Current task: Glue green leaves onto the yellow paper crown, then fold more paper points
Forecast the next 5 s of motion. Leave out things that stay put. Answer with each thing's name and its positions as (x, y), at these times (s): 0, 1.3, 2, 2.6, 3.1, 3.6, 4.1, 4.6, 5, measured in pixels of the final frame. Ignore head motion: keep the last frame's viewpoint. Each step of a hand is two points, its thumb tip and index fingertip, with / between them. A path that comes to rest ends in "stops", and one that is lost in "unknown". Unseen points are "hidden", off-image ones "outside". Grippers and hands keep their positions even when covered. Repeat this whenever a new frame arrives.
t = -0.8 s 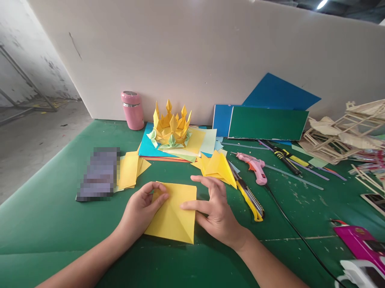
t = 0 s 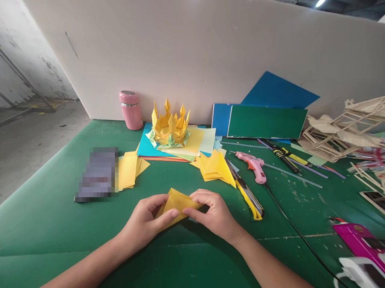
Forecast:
yellow origami paper sheet: (177, 206) (182, 203) (182, 204) (182, 205) (182, 209) (182, 218) (166, 197) (169, 197) (178, 211)
left hand: (178, 207)/(176, 212) (179, 198)/(168, 201) (178, 197)/(167, 205) (177, 196)/(165, 206) (183, 203)/(170, 211) (191, 217)/(185, 217) (172, 193)/(172, 190) (171, 191)/(170, 188) (183, 204)/(176, 197)
right hand: (180, 210)/(191, 217) (183, 202)/(183, 204) (183, 202)/(184, 206) (184, 203)/(181, 205) (183, 204)/(190, 212) (184, 206)/(190, 215) (189, 199)/(195, 209) (200, 187)/(200, 198) (184, 206)/(192, 215)

